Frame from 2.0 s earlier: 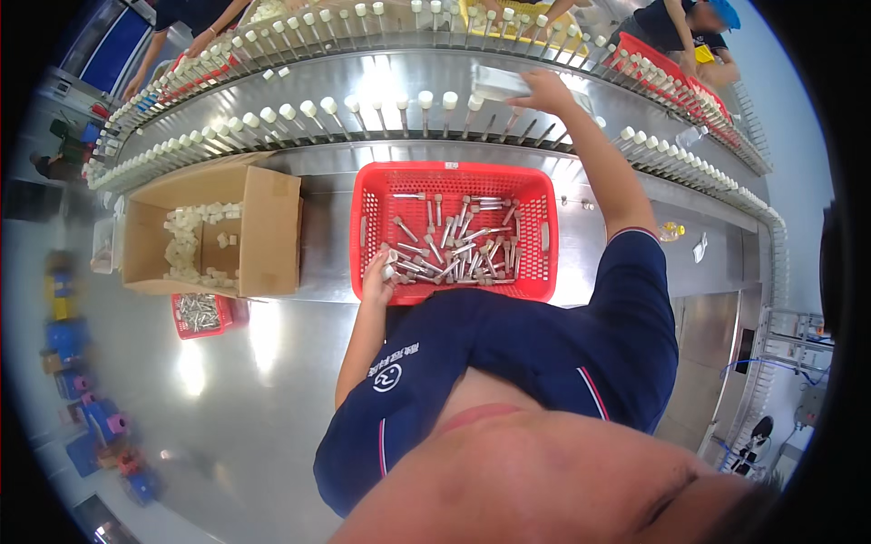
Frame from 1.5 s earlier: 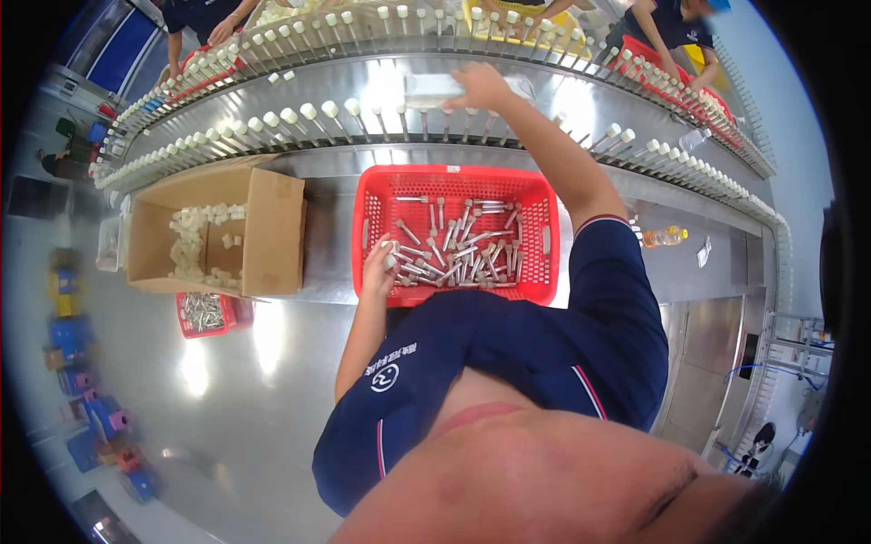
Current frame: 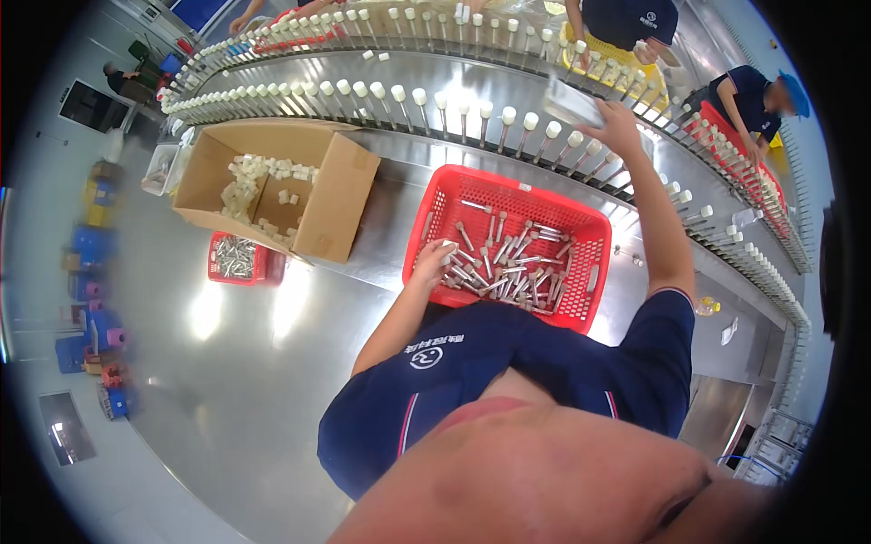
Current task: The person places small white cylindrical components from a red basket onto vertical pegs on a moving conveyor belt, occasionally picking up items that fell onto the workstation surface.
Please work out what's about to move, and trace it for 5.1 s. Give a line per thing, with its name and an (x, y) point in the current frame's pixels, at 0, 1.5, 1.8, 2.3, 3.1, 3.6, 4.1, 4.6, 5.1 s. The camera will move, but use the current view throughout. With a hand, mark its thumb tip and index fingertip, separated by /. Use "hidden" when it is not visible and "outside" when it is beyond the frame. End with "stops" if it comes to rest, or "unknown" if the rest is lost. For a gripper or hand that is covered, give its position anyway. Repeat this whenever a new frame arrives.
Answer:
flat silver-white rectangular block: (592, 114) (491, 84) (515, 90) (440, 76) (483, 71) (580, 110) (558, 108) (524, 105) (444, 103)
handful of small white caps: (446, 252) (380, 248) (380, 243) (368, 235) (399, 244) (426, 232) (453, 228) (402, 252) (402, 265)
left hand: (453, 245)/(452, 239) (384, 242)/(383, 237) (384, 238)/(383, 234) (370, 229)/(368, 224) (403, 238)/(403, 235) (425, 227)/(431, 225) (452, 221)/(458, 220) (399, 242)/(404, 238) (398, 254)/(402, 250)
right hand: (581, 128)/(596, 101) (474, 100)/(470, 64) (498, 107)/(486, 72) (426, 94)/(407, 65) (476, 91)/(462, 58) (567, 125)/(559, 91) (544, 116)/(536, 84) (513, 120)/(500, 88) (427, 122)/(408, 93)

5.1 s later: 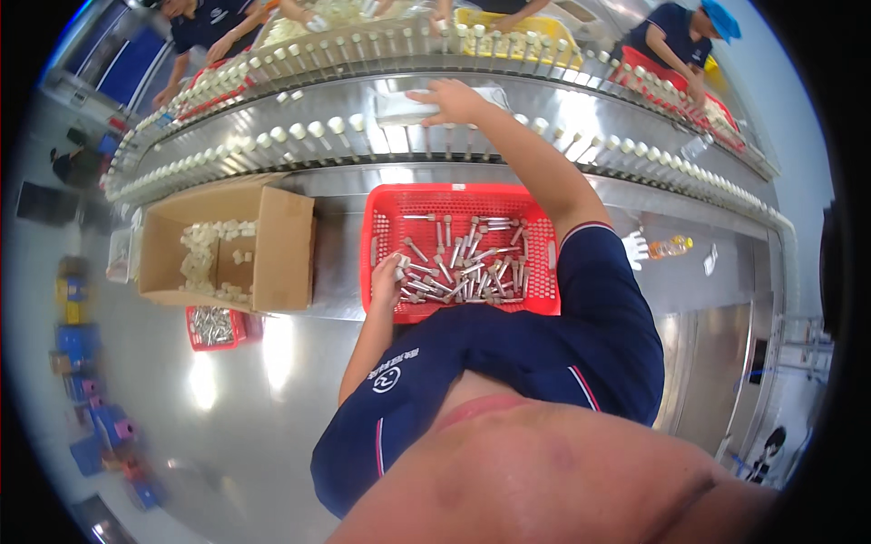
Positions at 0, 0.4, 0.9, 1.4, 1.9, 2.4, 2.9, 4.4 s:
flat silver-white rectangular block: (441, 103) (532, 118) (530, 92) (544, 120) (552, 96) (555, 126) (543, 105) (544, 128)
handful of small white caps: (401, 267) (426, 255) (432, 242) (412, 246) (423, 237) (424, 245) (431, 245) (425, 256)
left hand: (396, 255)/(401, 251) (422, 245)/(424, 241) (430, 240)/(430, 231) (411, 240)/(412, 232) (417, 227)/(422, 222) (421, 236)/(426, 232) (426, 237)/(432, 233) (424, 248)/(430, 248)
right hand: (424, 123)/(405, 94) (517, 134)/(503, 103) (522, 107)/(510, 73) (529, 133)/(520, 100) (544, 111)/(537, 76) (541, 139)/(534, 105) (532, 122)/(525, 86) (541, 143)/(533, 110)

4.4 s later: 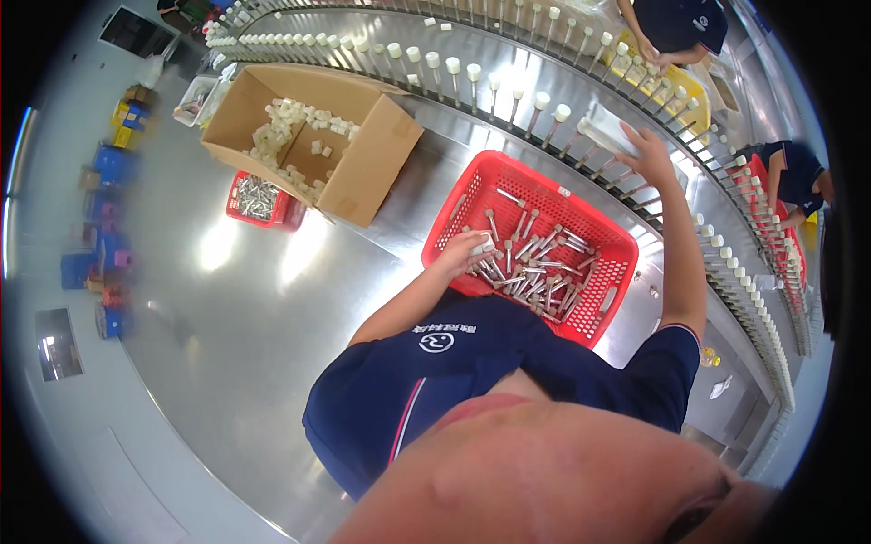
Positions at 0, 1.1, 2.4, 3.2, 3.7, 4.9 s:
flat silver-white rectangular block: (629, 146) (628, 126) (640, 160) (642, 156) (643, 149) (643, 163)
handful of small white caps: (483, 245) (490, 236) (460, 231) (460, 231) (473, 221) (462, 228)
left hand: (484, 237)/(490, 238) (493, 225)/(496, 226) (459, 217)/(461, 219) (460, 219)/(464, 212) (467, 205)/(478, 202) (460, 218)/(464, 215)
right hand: (623, 160)/(622, 124) (617, 139)/(617, 103) (622, 166)/(626, 135) (631, 165)/(633, 132) (630, 161)/(635, 128) (629, 170)/(632, 136)

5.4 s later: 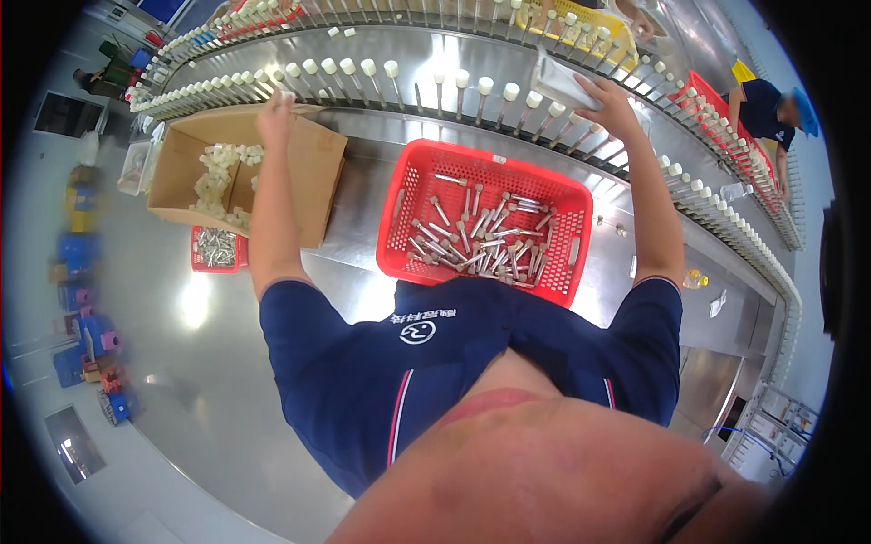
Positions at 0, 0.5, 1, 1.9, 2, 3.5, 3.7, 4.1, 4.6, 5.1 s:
flat silver-white rectangular block: (588, 95) (575, 109) (522, 76) (518, 65) (496, 60) (564, 110) (585, 93) (568, 103) (508, 60) (521, 74)
handful of small white caps: (286, 99) (301, 72) hidden hidden hidden hidden hidden hidden hidden hidden
small white cylindrical cap: hidden hidden hidden hidden hidden (616, 87) (633, 199) (570, 353) hidden hidden
left hand: (289, 98)/(279, 92) (309, 71)/(300, 64) (341, 71)/(337, 74) (446, 229)/(447, 225) (459, 223)/(461, 220) (573, 135)/(588, 101) (582, 118)/(607, 97) (561, 121)/(590, 103) (501, 75)/(532, 52) (519, 95)/(550, 73)
right hand: (580, 111)/(575, 74) (566, 124)/(559, 91) (513, 92)/(502, 59) (512, 86)/(498, 50) (484, 79)/(467, 44) (614, 87)/(606, 89) (630, 194)/(626, 192) (576, 347)/(567, 350) (522, 369)/(517, 368) (527, 351)/(525, 351)

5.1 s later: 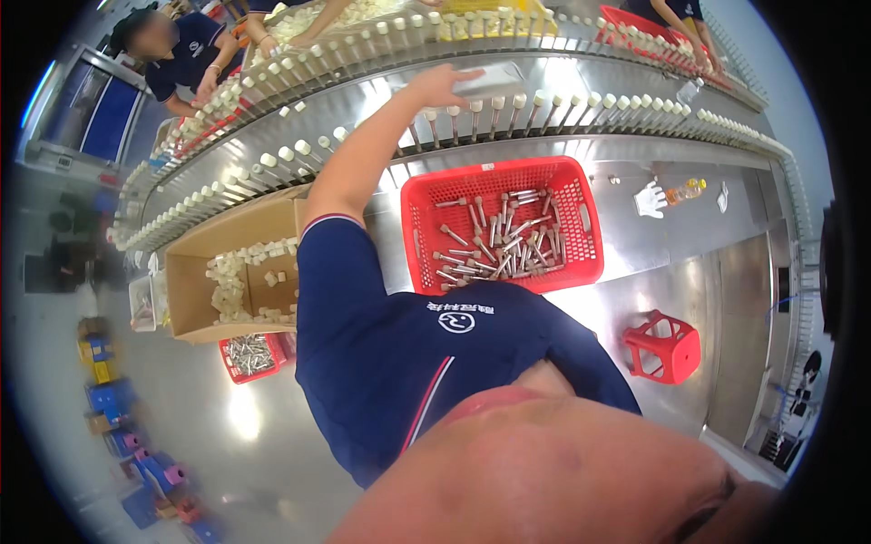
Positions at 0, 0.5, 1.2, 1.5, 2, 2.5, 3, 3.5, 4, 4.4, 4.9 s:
flat silver-white rectangular block: (456, 84) (457, 89) (441, 89) (437, 74) (435, 84) (451, 91) (458, 87) (481, 81) (465, 75) (487, 63) (467, 84)
metal peg with beige head: hidden hidden hidden hidden hidden hidden hidden (526, 113) (540, 139) (524, 255) hidden
left hand: (464, 104)/(480, 71) (460, 109)/(479, 77) (443, 109)/(462, 77) (436, 95)/(451, 59) (434, 104)/(447, 69) (443, 114)/(462, 80) (453, 105)/(465, 72) (474, 103)/(489, 73) (459, 93)/(473, 61) (472, 82)/(491, 50) (465, 103)/(482, 72)
right hand: (574, 324)/(572, 325) (565, 332)/(562, 333) (566, 337)/(562, 330) (578, 329)/(575, 319) (677, 195)/(683, 170) (584, 121)/(587, 108) (548, 97)/(552, 88) (529, 128)/(531, 122) (532, 151)/(530, 149) (522, 267)/(520, 252) (556, 253)/(557, 247)

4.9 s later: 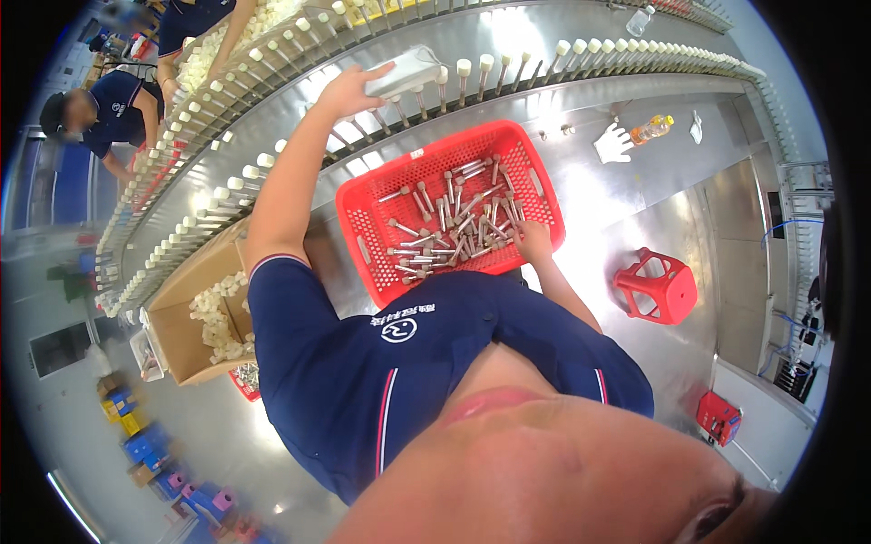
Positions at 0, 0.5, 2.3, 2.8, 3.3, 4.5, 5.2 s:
flat silver-white rectangular block: (381, 82) (358, 71) (333, 90) (327, 85) (347, 74) (361, 55) (339, 92)
left hand: (383, 103)/(394, 65) (360, 93)/(372, 53) (336, 117)/(345, 76) (330, 109)/(340, 69) (348, 96)/(357, 59) (365, 83)/(371, 42) (344, 111)/(352, 74)

